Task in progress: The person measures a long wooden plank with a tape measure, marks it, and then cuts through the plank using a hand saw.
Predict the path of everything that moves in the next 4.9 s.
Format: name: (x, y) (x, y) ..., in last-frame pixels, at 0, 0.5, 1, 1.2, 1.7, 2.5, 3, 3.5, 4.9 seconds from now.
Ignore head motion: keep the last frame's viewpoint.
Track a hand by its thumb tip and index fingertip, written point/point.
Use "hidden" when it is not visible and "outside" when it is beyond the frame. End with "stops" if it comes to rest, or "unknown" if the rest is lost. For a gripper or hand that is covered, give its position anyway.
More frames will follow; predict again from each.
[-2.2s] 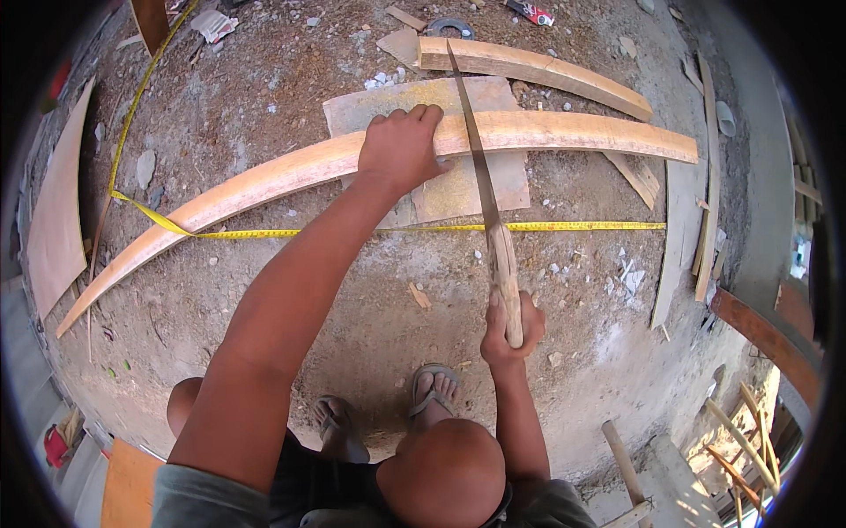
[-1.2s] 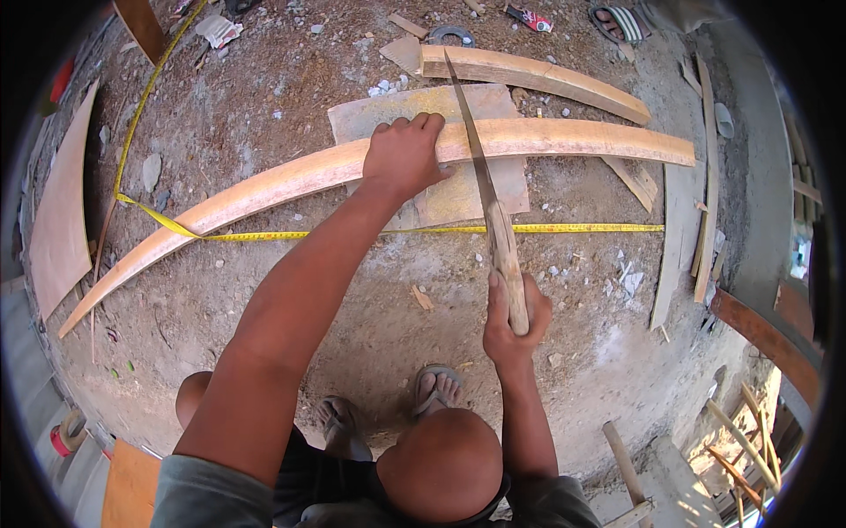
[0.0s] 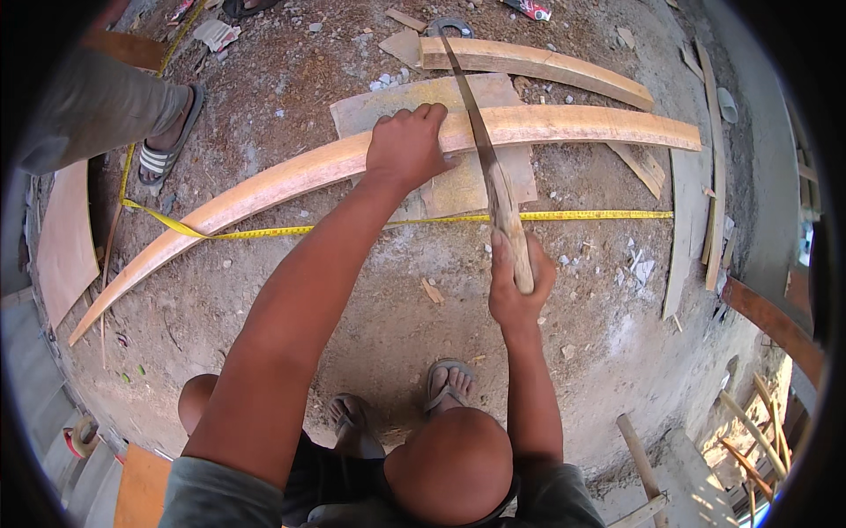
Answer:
hand saw with wooden handle: (488, 158) (490, 152) (494, 139) (489, 143) (499, 227) (497, 189) (483, 144) (505, 223) (488, 208)
right hand: (502, 252)/(500, 267) (498, 239)/(500, 256) (503, 220)/(503, 232) (495, 248)/(513, 216) (507, 329)/(523, 294) (507, 272)/(519, 237) (496, 229)/(509, 191) (517, 332)/(529, 304) (509, 305)/(517, 272)

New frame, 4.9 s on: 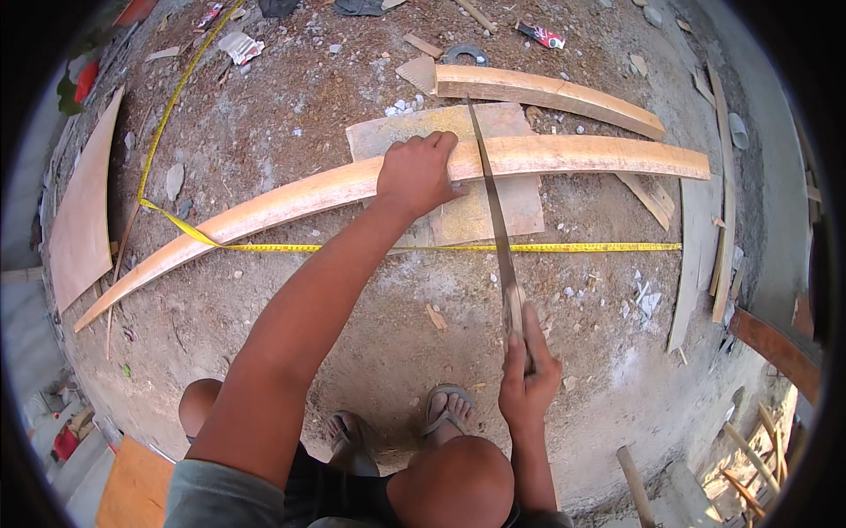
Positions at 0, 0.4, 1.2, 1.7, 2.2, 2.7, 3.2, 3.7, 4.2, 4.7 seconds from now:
hand saw with wooden handle: (501, 240) (489, 196) (509, 218) (505, 214) (501, 204) (510, 213) (500, 208) (505, 195) (504, 199) (509, 181)
left hand: (460, 189)/(443, 145) (467, 194)/(449, 150) (470, 190)/(455, 146) (468, 190)/(453, 147) (468, 188)/(453, 146) (470, 188)/(455, 144) (466, 188)/(450, 143) (471, 189)/(455, 145) (472, 189)/(455, 145) (478, 186)/(465, 138)
right hand: (516, 336)/(526, 305) (515, 284)/(527, 250) (524, 307)/(533, 273) (519, 305)/(529, 269) (510, 294)/(519, 258) (527, 302)/(537, 269) (511, 299)/(522, 267) (521, 285)/(532, 254) (517, 286)/(529, 250) (517, 251)/(530, 216)

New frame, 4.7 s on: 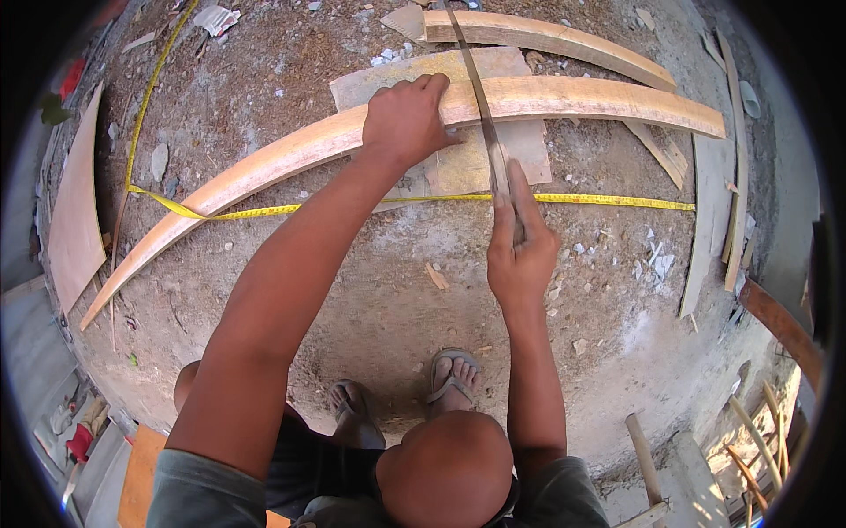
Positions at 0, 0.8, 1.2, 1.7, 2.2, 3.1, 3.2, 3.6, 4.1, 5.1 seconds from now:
hand saw with wooden handle: (486, 125) (503, 240) (477, 178) (477, 182) (488, 191) (481, 122) (486, 213) (475, 143) (476, 150) (477, 135)
left hand: (456, 136)/(438, 87) (446, 143)/(425, 98) (435, 141)/(415, 95) (434, 137)/(413, 93) (440, 141)/(418, 98) (453, 140)/(432, 95) (437, 137)/(416, 93) (447, 131)/(425, 84) (445, 135)/(423, 93) (447, 143)/(426, 99)
right hand: (501, 200)/(512, 162) (511, 334)/(524, 298) (496, 279)/(506, 240) (495, 281)/(506, 242) (506, 287)/(517, 250) (497, 201)/(503, 164) (505, 321)/(513, 285) (493, 227)/(498, 188) (499, 243)/(504, 203) (495, 219)/(501, 182)

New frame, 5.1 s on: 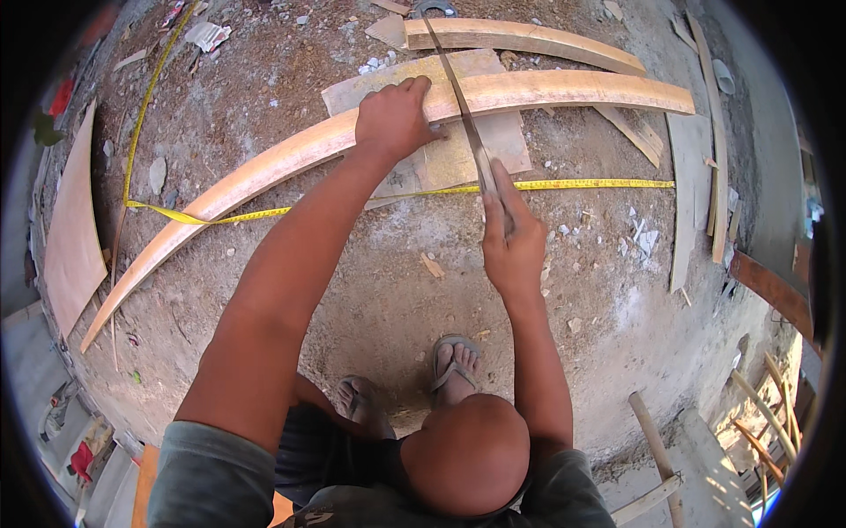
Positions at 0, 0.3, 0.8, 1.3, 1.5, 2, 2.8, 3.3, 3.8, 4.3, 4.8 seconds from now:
hand saw with wooden handle: (471, 127) (482, 120) (481, 110) (480, 99) (472, 165) (478, 186) (480, 97) (482, 107) (475, 102) (465, 114) (468, 99)
right hand: (492, 204)/(495, 169) (503, 200)/(507, 166) (503, 189)/(507, 155) (498, 179)/(503, 144) (498, 253)/(502, 216) (501, 271)/(506, 234) (499, 184)/(504, 148) (501, 194)/(509, 160) (504, 186)/(508, 149) (496, 189)/(499, 156) (495, 184)/(501, 151)

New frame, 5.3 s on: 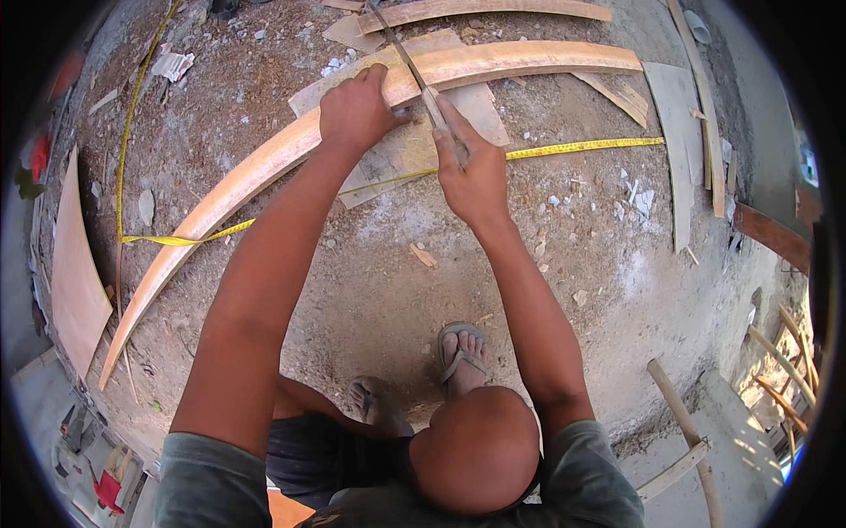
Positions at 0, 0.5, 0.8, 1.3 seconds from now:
hand saw with wooden handle: (420, 79) (617, 189) (597, 202) (597, 202)
right hand: (460, 148)/(463, 117) (566, 242)/(581, 227) (540, 46)/(541, 27) (560, 20)/outside

